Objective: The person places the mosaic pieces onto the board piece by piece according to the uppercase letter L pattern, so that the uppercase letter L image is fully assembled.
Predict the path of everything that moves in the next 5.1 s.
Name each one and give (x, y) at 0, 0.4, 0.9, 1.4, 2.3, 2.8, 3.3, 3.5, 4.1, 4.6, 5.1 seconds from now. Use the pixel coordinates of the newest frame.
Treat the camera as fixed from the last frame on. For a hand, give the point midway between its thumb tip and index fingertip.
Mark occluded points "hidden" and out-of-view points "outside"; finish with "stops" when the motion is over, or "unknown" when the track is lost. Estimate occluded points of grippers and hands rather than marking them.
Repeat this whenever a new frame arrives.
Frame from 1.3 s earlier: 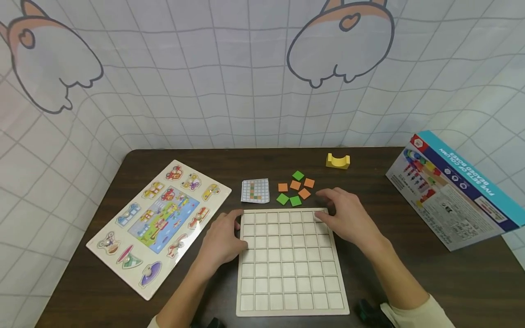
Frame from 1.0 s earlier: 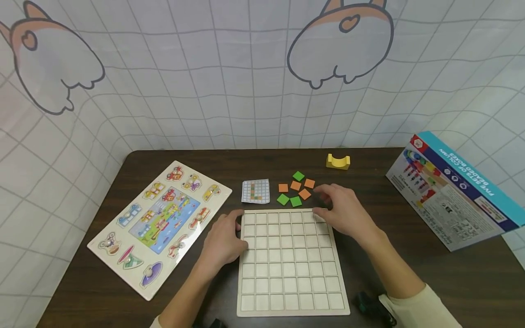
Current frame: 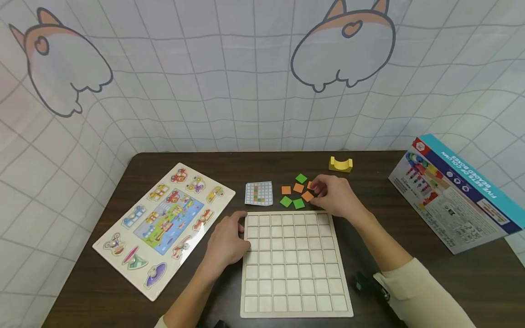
orange square tile: (308, 196) (308, 196) (306, 194) (308, 194) (309, 196) (306, 199) (298, 204) (294, 207) (287, 214) (282, 221) (278, 226)
right hand: (309, 195) (305, 196) (304, 195) (306, 194) (307, 198) (303, 201) (296, 206) (292, 208) (284, 215) (280, 221) (277, 225)

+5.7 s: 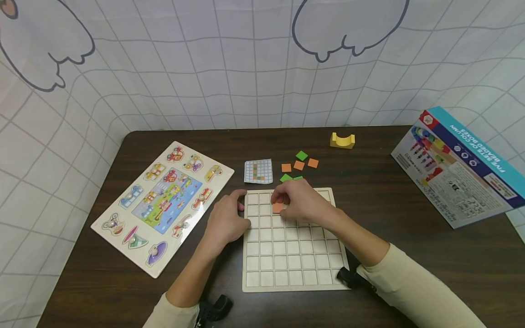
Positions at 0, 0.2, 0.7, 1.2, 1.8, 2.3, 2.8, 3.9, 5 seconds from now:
right hand: (278, 206) (277, 207) (276, 207) (276, 207) (276, 208) (275, 205) (277, 200) (301, 178) (299, 180)

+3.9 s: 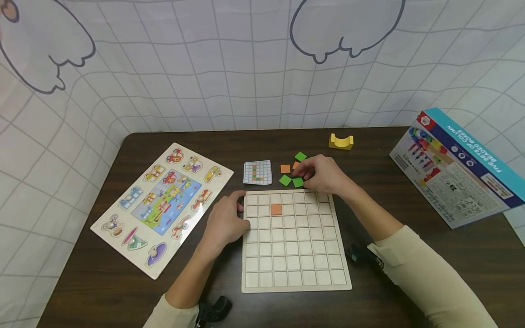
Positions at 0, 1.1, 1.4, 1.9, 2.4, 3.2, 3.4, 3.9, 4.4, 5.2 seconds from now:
green square tile: (298, 182) (297, 182) (298, 181) (299, 181) (299, 181) (297, 184) (296, 186) (293, 189) (290, 194) (284, 203)
right hand: (300, 179) (298, 181) (298, 181) (298, 180) (299, 181) (296, 185) (296, 186) (291, 190) (289, 195) (282, 203)

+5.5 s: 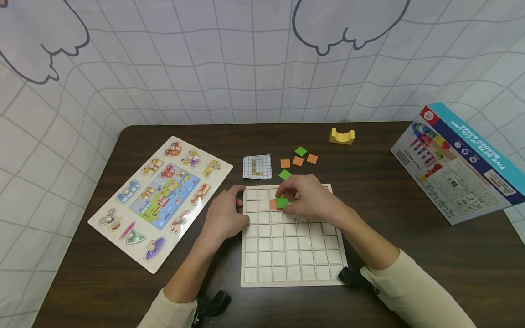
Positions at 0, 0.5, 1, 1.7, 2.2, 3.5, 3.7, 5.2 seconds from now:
green square tile: (282, 202) (279, 209) (276, 213) stops
right hand: (280, 201) (278, 208) (275, 212) stops

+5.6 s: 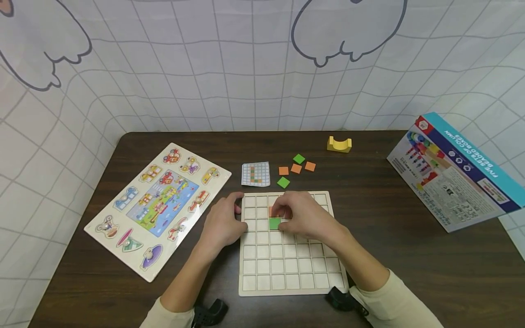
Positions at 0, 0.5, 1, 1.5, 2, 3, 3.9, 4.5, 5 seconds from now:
right hand: (276, 220) (278, 217) (283, 209) (296, 197) (302, 187) (305, 169) stops

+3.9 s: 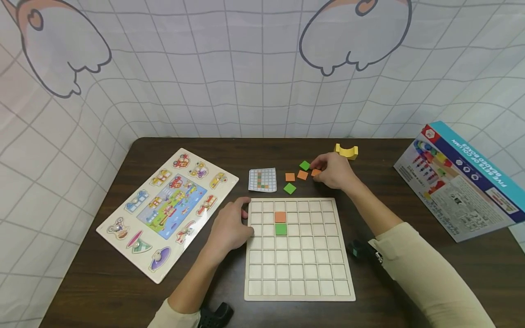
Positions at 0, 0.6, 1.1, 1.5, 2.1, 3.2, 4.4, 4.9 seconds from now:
orange square tile: (316, 172) (316, 173) (315, 172) (315, 172) (316, 174) (312, 184) (295, 212) (292, 224)
right hand: (310, 174) (310, 173) (310, 173) (310, 173) (312, 174) (307, 185) (289, 213) (286, 225)

